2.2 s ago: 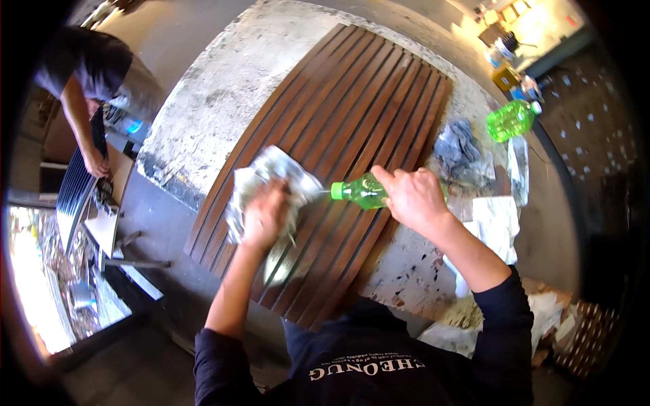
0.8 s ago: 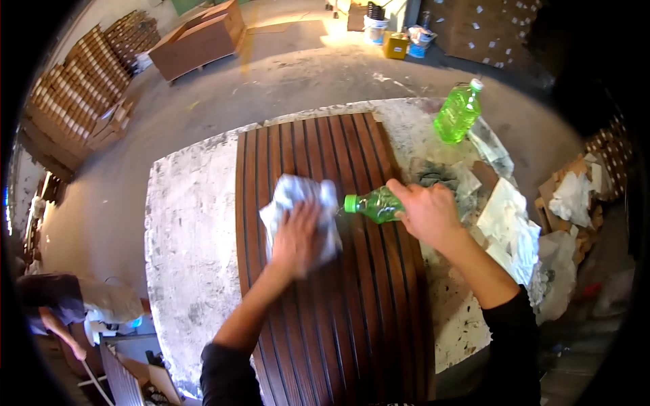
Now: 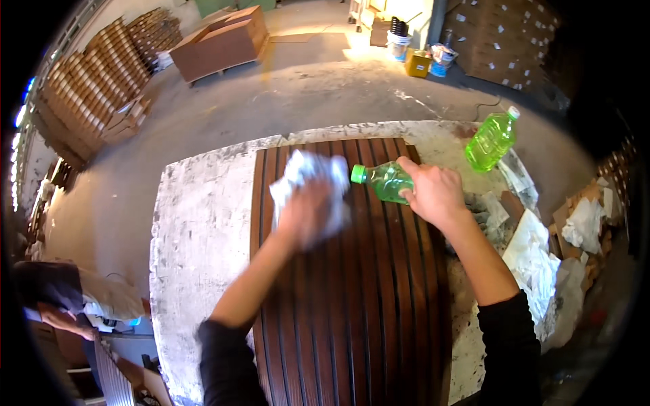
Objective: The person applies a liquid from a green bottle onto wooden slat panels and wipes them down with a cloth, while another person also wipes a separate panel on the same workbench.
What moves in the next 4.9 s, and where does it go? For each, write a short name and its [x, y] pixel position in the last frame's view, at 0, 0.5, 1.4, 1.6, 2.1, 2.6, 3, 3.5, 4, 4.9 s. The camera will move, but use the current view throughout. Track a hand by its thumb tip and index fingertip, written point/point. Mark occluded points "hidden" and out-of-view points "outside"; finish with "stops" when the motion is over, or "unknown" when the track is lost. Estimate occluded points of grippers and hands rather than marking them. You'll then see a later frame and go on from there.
green plastic bottle with green cap: [396, 182] [352, 175] [480, 264] [416, 326] [405, 350] [433, 347] [421, 327] [425, 306] [255, 370] [248, 375]
stained white cloth: [310, 195] [280, 275] [314, 380] [273, 276] [292, 305] [357, 296] [363, 220] [380, 214] stops
dark grey rag: [463, 215] [463, 215] [463, 215] [463, 215] [463, 215] [463, 215] [463, 215] [226, 341] [228, 388] [228, 377]
left hand: [324, 212]/[331, 185] [272, 291]/[284, 258] [312, 381]/[325, 367] [282, 302]/[278, 274] [312, 330]/[301, 295] [372, 333]/[387, 299] [436, 210]/[410, 200] [210, 346]/[202, 318] [232, 405]/[229, 394] [220, 378]/[218, 365]
right hand: [407, 192]/[405, 164] [356, 165]/[355, 164] [477, 271]/[503, 235] [413, 332]/[442, 300] [397, 363]/[407, 332] [416, 350]/[437, 333] [417, 338]/[426, 313] [419, 324]/[434, 298] [267, 376]/[259, 355] [262, 387]/[262, 376]

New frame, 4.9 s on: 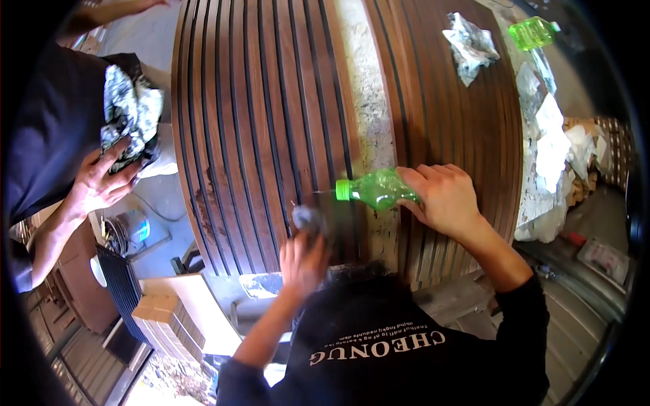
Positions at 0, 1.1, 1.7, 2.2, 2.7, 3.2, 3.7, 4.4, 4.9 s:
green plastic bottle with green cap: [386, 189] [386, 27] [307, 31] [276, 28] [259, 16] outside [296, 19] [223, 117] [287, 101]
dark grey rag: [309, 225] [266, 31] [235, 97] [233, 126] [260, 164] [250, 186] [227, 185] [229, 166] [250, 207]
left hand: [303, 228]/[294, 214] [293, 34]/[291, 29] [232, 83]/[232, 73] [250, 119]/[247, 112] [246, 171]/[239, 152] [235, 173]/[225, 159] [225, 186]/[214, 171] [208, 180]/[202, 168] [228, 195]/[218, 172]
right hand: [404, 199]/[410, 182] [384, 32]/[392, 28] [311, 23]/[316, 28] [282, 37]/[294, 25] [259, 23]/[271, 11] outside [298, 20]/[311, 10] [229, 111]/[237, 99] [290, 112]/[294, 81]

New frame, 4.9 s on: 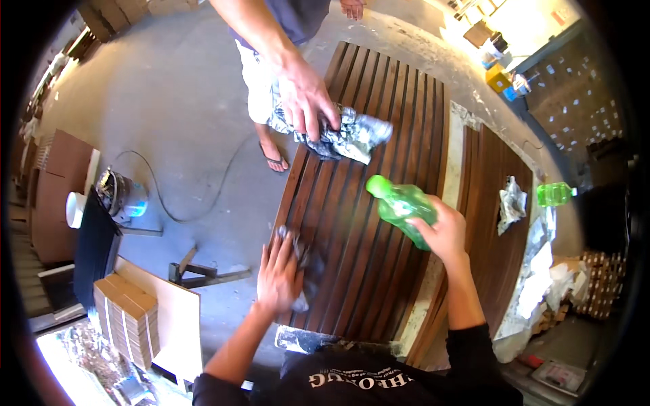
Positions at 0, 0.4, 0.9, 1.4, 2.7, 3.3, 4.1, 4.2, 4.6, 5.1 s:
green plastic bottle with green cap: [405, 209] [476, 183] [468, 216] [442, 254] [397, 266] [416, 277] [376, 291] [347, 303] [337, 295] [429, 282]
dark grey rag: [299, 266] [298, 249] [321, 308] [316, 262] [296, 304] [297, 199] [260, 340] [261, 318] [267, 269] [272, 294]
left hand: [303, 252]/[302, 229] [297, 237]/[299, 212] [318, 294]/[319, 266] [307, 267]/[308, 237] [297, 309]/[298, 293] [299, 222]/[299, 204] [266, 333]/[268, 328] [265, 318]/[266, 314] [276, 279]/[276, 274] [276, 290]/[278, 284]
right hand: [405, 219]/[416, 197] [471, 188]/[484, 183] [463, 218]/[479, 211] [437, 262]/[456, 242] [395, 279]/[409, 248] [402, 284]/[430, 264] [376, 298]/[391, 271] [353, 311]/[363, 282] [353, 305]/[354, 282] [417, 289]/[447, 269]

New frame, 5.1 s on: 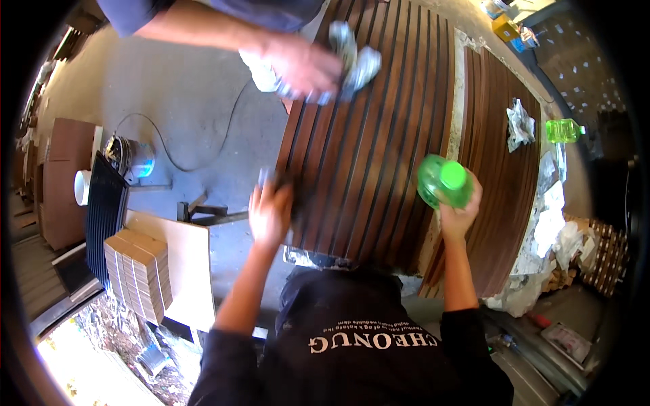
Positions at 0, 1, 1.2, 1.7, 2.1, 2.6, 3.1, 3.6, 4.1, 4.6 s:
green plastic bottle with green cap: [445, 182] [440, 191] [436, 195] [428, 178] [481, 172] [483, 170] [480, 171] [472, 179] [470, 179] [476, 175]
dark grey rag: [281, 198] [278, 262] [287, 215] [299, 150] [297, 147] [358, 153] [402, 189] [411, 176] [404, 224] [401, 215]
left hand: [286, 194]/[288, 186] [287, 245]/[288, 241] [293, 211]/[291, 206] [300, 135]/[291, 121] [290, 126]/[284, 126] [358, 134]/[349, 126] [406, 174]/[405, 174] [418, 164]/[420, 162] [409, 219]/[413, 217] [406, 206]/[407, 201]
right hand: [433, 188]/[462, 168] [428, 196]/[450, 183] [432, 199]/[463, 187] [424, 187]/[441, 173] [475, 178]/[483, 166] [473, 179]/[482, 165] [474, 185]/[483, 170] [465, 187]/[479, 172] [462, 181]/[481, 167] [472, 184]/[482, 169]

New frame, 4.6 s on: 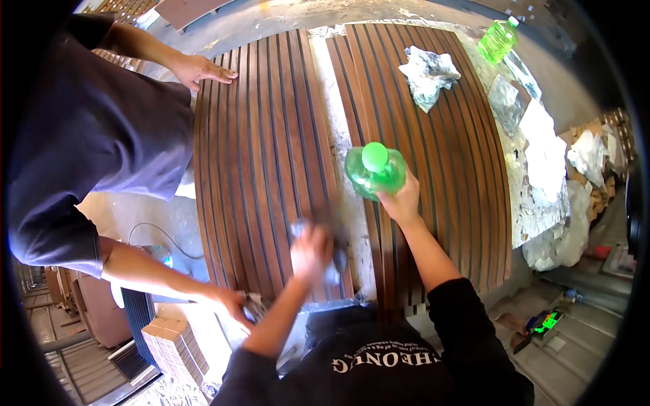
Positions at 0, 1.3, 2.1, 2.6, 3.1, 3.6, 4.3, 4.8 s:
green plastic bottle with green cap: [375, 171] [372, 173] [312, 193] [291, 130] [353, 117] [345, 117] [344, 113] [340, 113]
dark grey rag: [325, 249] [245, 197] [238, 238] [260, 259] [261, 251] [252, 271] [263, 188] [274, 215]
left hand: [327, 238]/[325, 232] [240, 183]/[237, 185] [239, 237]/[232, 225] [263, 261]/[268, 252] [255, 246]/[260, 234] [259, 279]/[251, 260] [277, 196]/[264, 175] [288, 221]/[278, 200]
right hand: [371, 185]/[386, 158] [364, 189]/[375, 163] [316, 196]/[299, 173] [299, 145]/[297, 105] [344, 127]/[364, 110] [334, 126]/[356, 109] [331, 123]/[362, 104] [328, 125]/[361, 103]

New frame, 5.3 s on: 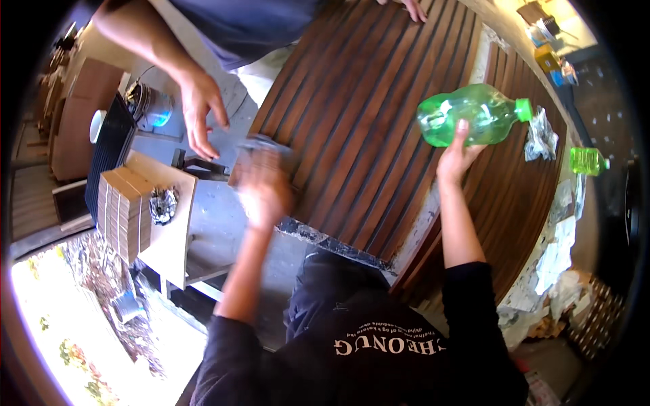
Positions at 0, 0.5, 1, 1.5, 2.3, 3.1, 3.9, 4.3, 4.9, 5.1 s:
green plastic bottle with green cap: [470, 116] [451, 118] [449, 123] [445, 122] [429, 119] [428, 120] [429, 122] [428, 130] [417, 168] [410, 172]
dark grey rag: [266, 162] [371, 225] [319, 213] [287, 213] [302, 207] [261, 213] [258, 180] [267, 156] [268, 140] [245, 173]
left hand: [280, 182]/[277, 159] [381, 250]/[389, 228] [318, 231]/[325, 217] [291, 221]/[301, 201] [306, 217]/[314, 197] [263, 216]/[269, 198] [258, 174]/[266, 157] [271, 154]/[281, 136] [277, 120]/[290, 105] [248, 176]/[260, 160]
right hand: [464, 121]/[487, 116] [438, 127]/[454, 112] [438, 134]/[452, 118] [434, 133]/[448, 117] [415, 135]/[438, 114] [413, 135]/[436, 115] [414, 139]/[434, 118] [413, 140]/[427, 124] [397, 169]/[417, 159] [389, 176]/[418, 165]

